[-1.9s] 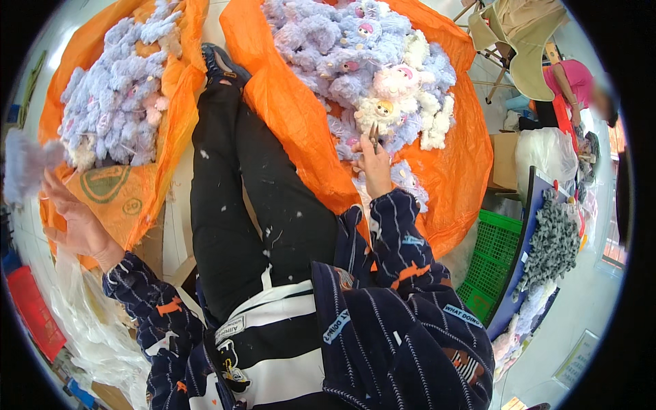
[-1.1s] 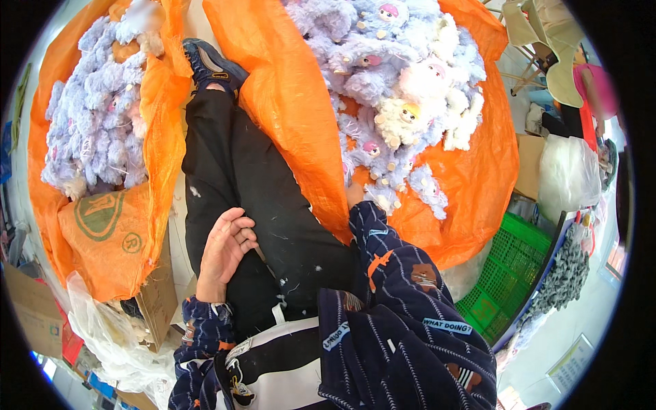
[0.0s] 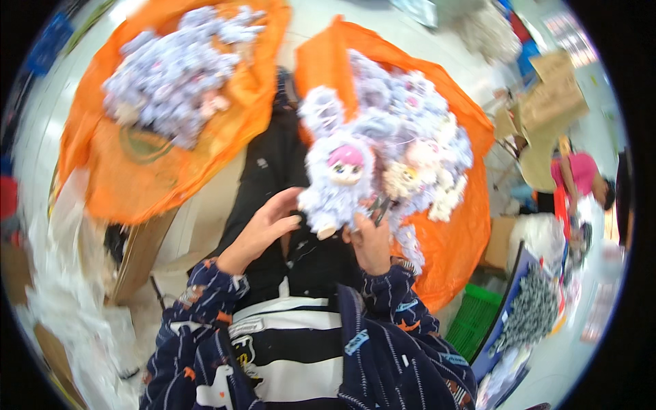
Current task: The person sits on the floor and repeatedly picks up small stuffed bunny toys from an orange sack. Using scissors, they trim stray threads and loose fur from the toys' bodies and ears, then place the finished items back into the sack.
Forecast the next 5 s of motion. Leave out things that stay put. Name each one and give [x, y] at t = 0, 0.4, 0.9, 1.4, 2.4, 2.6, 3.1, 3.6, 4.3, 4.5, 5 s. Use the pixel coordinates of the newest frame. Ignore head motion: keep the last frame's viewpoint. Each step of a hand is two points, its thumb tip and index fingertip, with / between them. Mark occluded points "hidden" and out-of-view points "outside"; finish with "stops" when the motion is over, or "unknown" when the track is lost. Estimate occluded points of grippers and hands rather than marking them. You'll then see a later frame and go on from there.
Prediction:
small thread scissors: [378, 210] [325, 240] [324, 242] [305, 238] [349, 188] [349, 187] [363, 202] [320, 233] [312, 236] [330, 226] [305, 246]
lavender plush bunny with pink hair: [338, 176] [263, 216] [276, 219] [280, 220] [297, 238] [297, 244] [266, 213] [267, 212] [251, 214] [263, 213] [267, 221]
left hand: [293, 217]/[296, 198] [267, 239]/[273, 220] [273, 240]/[283, 228] [274, 239]/[284, 230] [291, 265]/[296, 244] [291, 271]/[297, 252] [271, 240]/[279, 227] [273, 245]/[280, 225] [233, 214]/[245, 195] [233, 221]/[249, 195] [255, 215]/[258, 204]
right hand: [358, 216]/[356, 204] [302, 242]/[308, 232] [311, 246]/[312, 231] [310, 246]/[308, 230] [327, 198]/[327, 194] [330, 198]/[329, 196] [335, 212]/[336, 201] [301, 240]/[306, 239] [300, 247]/[297, 235] [315, 232]/[314, 218] [287, 255]/[290, 232]

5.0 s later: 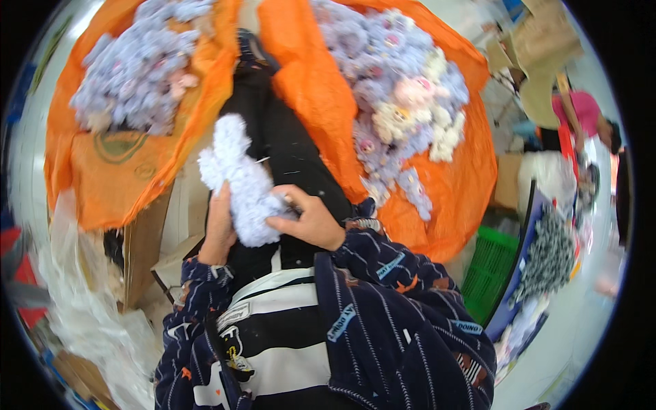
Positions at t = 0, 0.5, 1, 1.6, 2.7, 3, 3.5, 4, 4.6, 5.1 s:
small thread scissors: [291, 209] [331, 179] [357, 156] [322, 194] [296, 212] [300, 209] [300, 208] [319, 193] [389, 207] [387, 199]
lavender plush bunny with pink hair: [246, 190] [275, 197] [282, 195] [281, 217] [276, 218] [277, 213] [280, 211] [282, 209] [103, 66] hidden
left hand: [234, 186]/[238, 173] [272, 196]/[268, 175] [282, 200]/[276, 176] [283, 201]/[289, 195] [277, 216]/[281, 192] [280, 217]/[282, 191] [283, 217]/[282, 189] [288, 224]/[282, 191] [129, 152]/[135, 143] [213, 169]/[213, 164]
right hand: [272, 222]/[273, 197] [310, 180]/[311, 171] [330, 168]/[327, 174] [304, 204]/[305, 207] [299, 221]/[303, 212] [300, 218]/[306, 209] [298, 214]/[306, 211] [301, 205]/[305, 184] [382, 201]/[382, 205] [379, 200]/[385, 198]

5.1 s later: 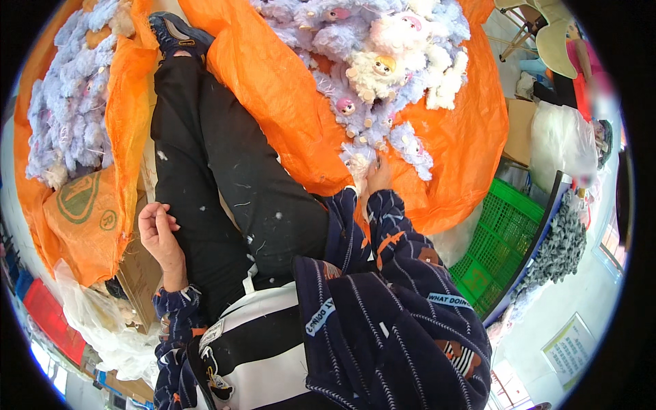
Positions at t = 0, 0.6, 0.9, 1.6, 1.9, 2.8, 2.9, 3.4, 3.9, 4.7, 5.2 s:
small thread scissors: [379, 160] [386, 139] [276, 282] [262, 279] [255, 278] [282, 186] [283, 175] [239, 221] [231, 228] [270, 193] [259, 185]
lavender plush bunny with pink hair: [358, 162] [355, 121] [229, 195] [198, 221] [195, 227] [248, 252] [254, 249] [259, 257] [255, 252] hidden hidden
left hand: [160, 208]/[159, 202] [177, 204]/[177, 197] [224, 240]/[227, 201] [210, 259]/[213, 228] [210, 265]/[218, 233] [255, 297]/[258, 263] [262, 293]/[264, 260] [269, 285]/[270, 254] [273, 278]/[269, 248] [89, 387]/[71, 360] unknown
right hand: [369, 163]/[376, 159] [372, 140]/[377, 132] [290, 268]/[277, 270] [238, 291]/[226, 276] [254, 279]/[240, 268] [246, 209]/[250, 186] [248, 192]/[250, 175] [216, 235]/[218, 218] [214, 243]/[223, 223] [252, 194]/[254, 194] [247, 192]/[249, 187]

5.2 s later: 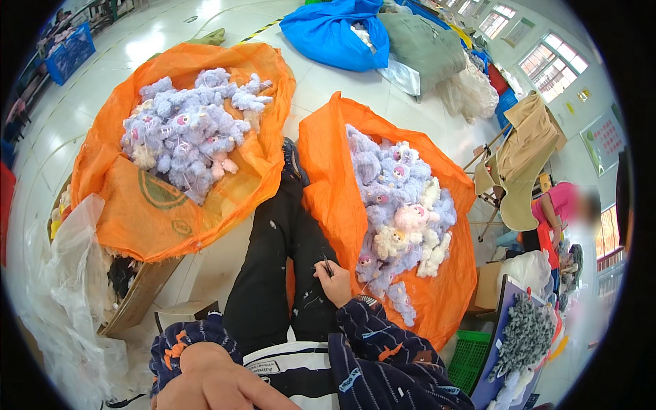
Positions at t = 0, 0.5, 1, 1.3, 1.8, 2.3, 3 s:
small thread scissors: [327, 266] [325, 267] [334, 264] [372, 269] [387, 267] [395, 256] hidden
cream plush bunny with yellow hair: [392, 241] [392, 241] [392, 241] [392, 241] [388, 247] [388, 241] [287, 258]
left hand: outside outside outside [322, 357]/[339, 337] [331, 314]/[337, 308] [336, 307]/[339, 302] [296, 286]/[298, 266]
right hand: [319, 266]/[318, 267] [318, 266]/[318, 265] [335, 261]/[333, 262] [364, 265]/[360, 270] [379, 260]/[380, 263] [386, 255]/[387, 255] [319, 284]/[322, 284]

